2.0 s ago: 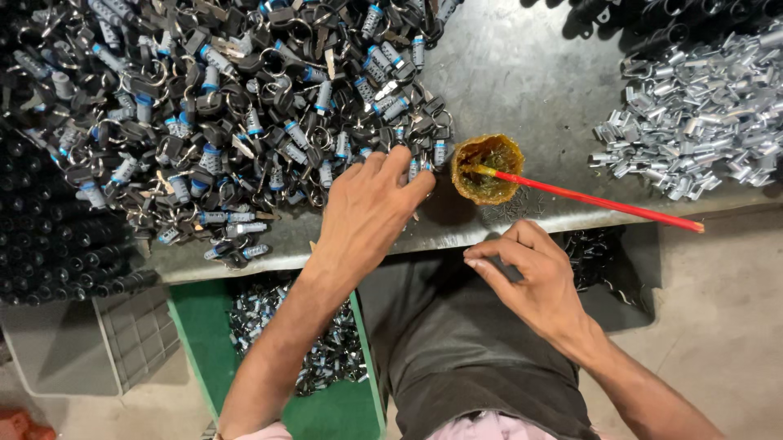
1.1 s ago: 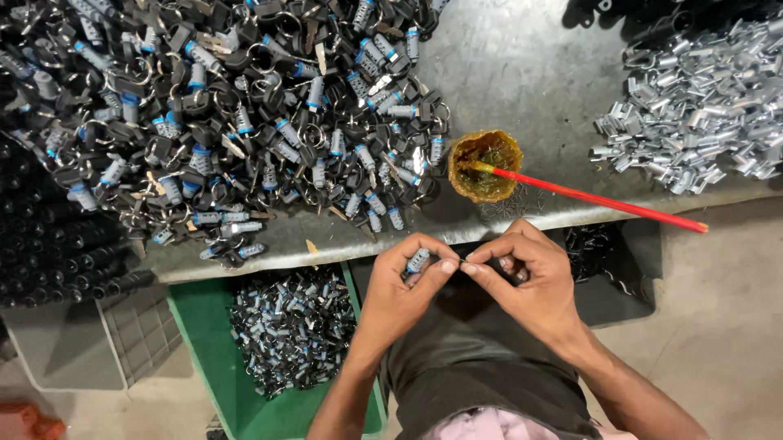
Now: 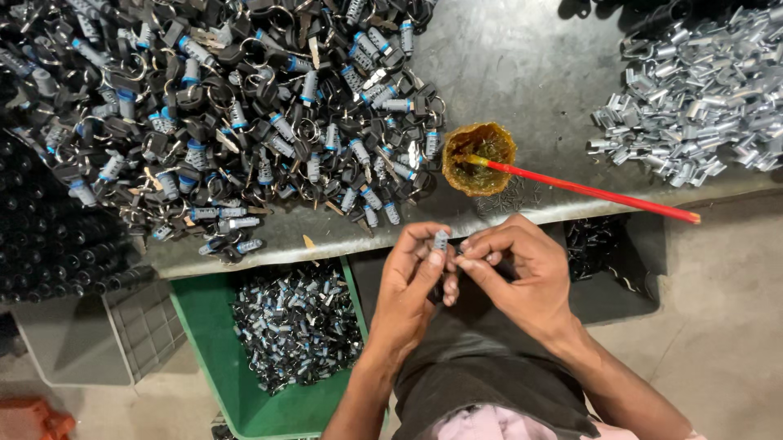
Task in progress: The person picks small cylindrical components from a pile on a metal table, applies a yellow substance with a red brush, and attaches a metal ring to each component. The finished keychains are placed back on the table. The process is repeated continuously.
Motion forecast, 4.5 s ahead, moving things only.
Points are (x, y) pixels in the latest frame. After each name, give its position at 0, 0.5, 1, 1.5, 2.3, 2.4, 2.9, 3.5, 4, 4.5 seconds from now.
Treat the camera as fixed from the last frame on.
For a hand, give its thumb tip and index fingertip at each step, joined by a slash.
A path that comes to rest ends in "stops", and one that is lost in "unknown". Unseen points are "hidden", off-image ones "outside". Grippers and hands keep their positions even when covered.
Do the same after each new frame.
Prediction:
red-handled brush: (579, 188) (579, 188) (579, 188) (579, 188) (627, 184) (620, 200) (602, 181) stops
grey lock cylinder with keys: (440, 242) (453, 255) (456, 257) (470, 286) (442, 204) (441, 204) (369, 302) hidden hidden hidden
grey lock cylinder with keys: (391, 213) (391, 213) (391, 213) (391, 213) (391, 213) (391, 213) (391, 213) (389, 215) (380, 263) (442, 258)
left hand: (441, 252)/(447, 233) (448, 264)/(457, 247) (454, 266)/(462, 245) (456, 286)/(476, 273) (423, 217)/(436, 207) (421, 217)/(435, 206) (356, 305)/(386, 271) (402, 217)/(382, 213) (365, 263)/(386, 245) (433, 272)/(444, 253)
right hand: (466, 260)/(474, 251) (468, 267)/(474, 257) (475, 270)/(481, 262) (486, 293)/(509, 253) (661, 181)/(654, 178) (661, 195)/(650, 197) (512, 239)/(510, 212) (460, 250)/(455, 217) (466, 268)/(464, 256) (462, 272)/(465, 260)

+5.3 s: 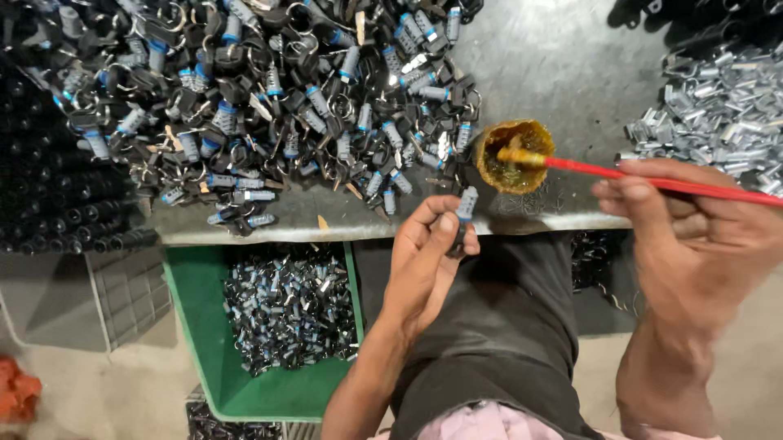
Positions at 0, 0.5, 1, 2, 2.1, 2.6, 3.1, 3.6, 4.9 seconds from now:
red-handled brush: (646, 180) (639, 181) (623, 197) stops
grey lock cylinder with keys: (466, 205) (440, 242) hidden hidden hidden hidden hidden hidden hidden
grey lock cylinder with keys: (389, 202) (389, 202) (389, 202) (363, 230) (397, 244) (445, 244) (457, 253) (432, 262) hidden
left hand: (448, 222)/(458, 211) (425, 257)/(447, 233) (355, 260)/(341, 251) (355, 224)/(380, 219) (393, 238)/(422, 235) (441, 256)/(449, 239) (447, 262)/(459, 249) (447, 262)/(450, 272) (313, 312)/(313, 301)
right hand: (625, 173)/(629, 162) (601, 191)/(604, 172) (519, 218)/(526, 199) (483, 245)/(466, 230) (483, 248)/(475, 237) (475, 261)/(481, 252) (470, 267)/(479, 258) (554, 233)/(596, 186) (486, 255)/(480, 219)

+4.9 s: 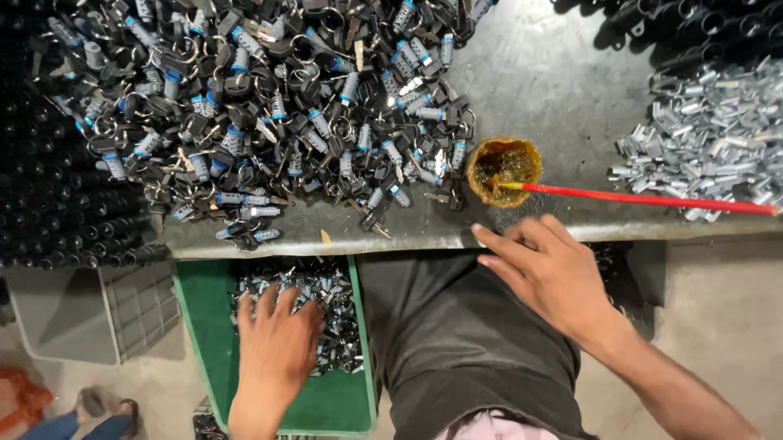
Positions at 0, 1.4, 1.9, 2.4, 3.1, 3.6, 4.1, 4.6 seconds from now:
red-handled brush: (636, 198) (636, 198) (636, 198) (642, 219) (639, 199) (631, 180) stops
grey lock cylinder with keys: (399, 196) (451, 274) (461, 284) (449, 258) (446, 247) hidden hidden hidden
grey lock cylinder with keys: (374, 198) (374, 198) (374, 198) (374, 198) (374, 198) (374, 198) (358, 237) (428, 267)
left hand: (317, 318)/(317, 308) (444, 284)/(453, 267) (447, 288)/(465, 275) (436, 271)/(441, 255) (420, 265)/(446, 243) (352, 271)/(343, 252) (368, 232)/(359, 225) (461, 273)/(462, 265)
right hand: (485, 265)/(479, 231) (466, 286)/(471, 276) (478, 295)/(499, 265) (585, 190)/(595, 178) (586, 203)/(592, 186) (505, 263)/(501, 239) (501, 268)/(504, 260) (485, 276)/(491, 271)

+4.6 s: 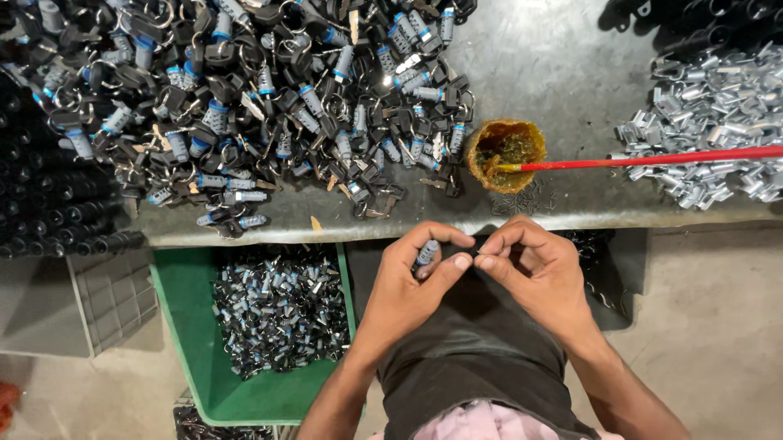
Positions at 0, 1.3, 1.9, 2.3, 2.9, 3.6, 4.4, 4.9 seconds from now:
red-handled brush: (639, 160) (639, 160) (639, 160) (639, 160) (655, 174) (646, 173) (686, 146) (686, 146)
grey lock cylinder with keys: (426, 253) (466, 257) (500, 269) (497, 259) (470, 226) (441, 235) hidden hidden
grey lock cylinder with keys: hidden hidden hidden hidden hidden hidden (419, 149) (392, 258)
left hand: (460, 259)/(461, 250) (467, 265)/(475, 242) (493, 280)/(494, 265) (483, 273)/(492, 265) (456, 238)/(460, 225) (421, 255)/(436, 230) (420, 183)/(426, 167) (394, 251)/(407, 243)
right hand: (483, 262)/(489, 256) (502, 274)/(514, 266) (516, 278)/(525, 265) (513, 281)/(526, 263) (633, 166)/(641, 145) (614, 194)/(609, 178) (466, 253)/(460, 235) (479, 290)/(481, 280)

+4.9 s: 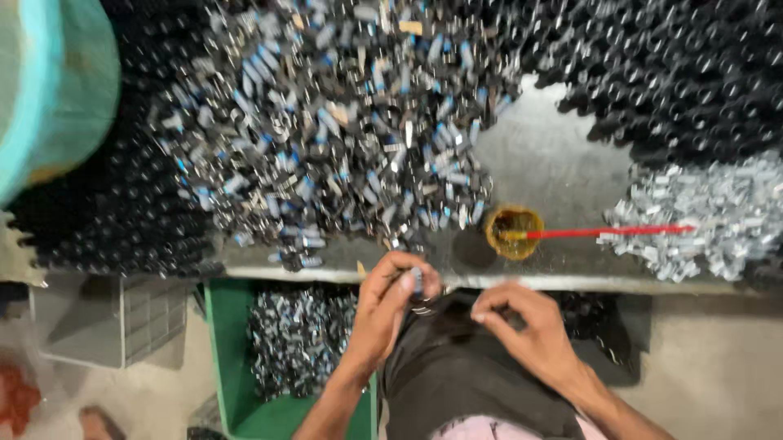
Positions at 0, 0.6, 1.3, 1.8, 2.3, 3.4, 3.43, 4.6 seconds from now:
red-handled brush: (599, 231) (599, 231) (594, 211) (622, 247) (611, 238) (594, 191) stops
grey lock cylinder with keys: (416, 280) (458, 287) (452, 265) (472, 241) (396, 351) hidden hidden hidden
left hand: (418, 275)/(428, 270) (447, 298)/(458, 285) (450, 282)/(451, 267) (457, 250)/(468, 245) (400, 340)/(402, 320) (392, 248)/(431, 224) (394, 252)/(431, 226) (474, 288)/(473, 288)
right hand: (480, 312)/(481, 304) (471, 299)/(475, 294) (570, 222)/(588, 193) (608, 233)/(605, 226) (585, 224)/(584, 218) (493, 274)/(496, 248) (490, 276)/(494, 249) (487, 298)/(489, 290)

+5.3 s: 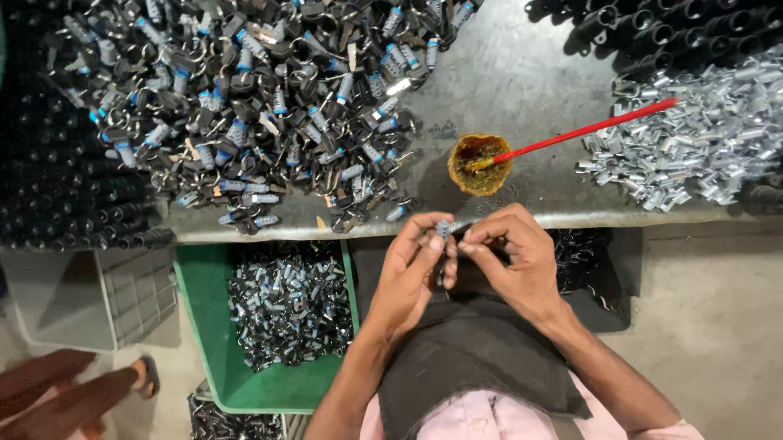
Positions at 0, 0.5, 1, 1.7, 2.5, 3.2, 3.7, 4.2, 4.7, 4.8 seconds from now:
red-handled brush: (573, 133) (573, 133) (573, 161) (576, 176) (601, 204) (574, 167) stops
grey lock cylinder with keys: (443, 230) (452, 250) (448, 193) (372, 254) (433, 227) hidden hidden hidden hidden hidden
grey lock cylinder with keys: (396, 213) (396, 213) (396, 213) (396, 213) (396, 213) (396, 213) (404, 260) (431, 250) (448, 265) (444, 257)
left hand: (442, 239)/(451, 220) (439, 252)/(457, 242) (434, 204)/(445, 198) (359, 260)/(382, 239) (416, 237)/(428, 227) (383, 252)/(369, 238) (392, 244)/(407, 245) (427, 264)/(435, 244) (435, 267)/(453, 251) (432, 267)/(445, 248)
right hand: (468, 244)/(475, 237) (469, 256)/(485, 232) (570, 162)/(573, 156) (564, 170)/(567, 160) (594, 179)/(592, 183) (457, 246)/(448, 222) (472, 247)/(477, 244) (446, 265)/(451, 261) (464, 271)/(485, 243) (490, 254)/(516, 210)

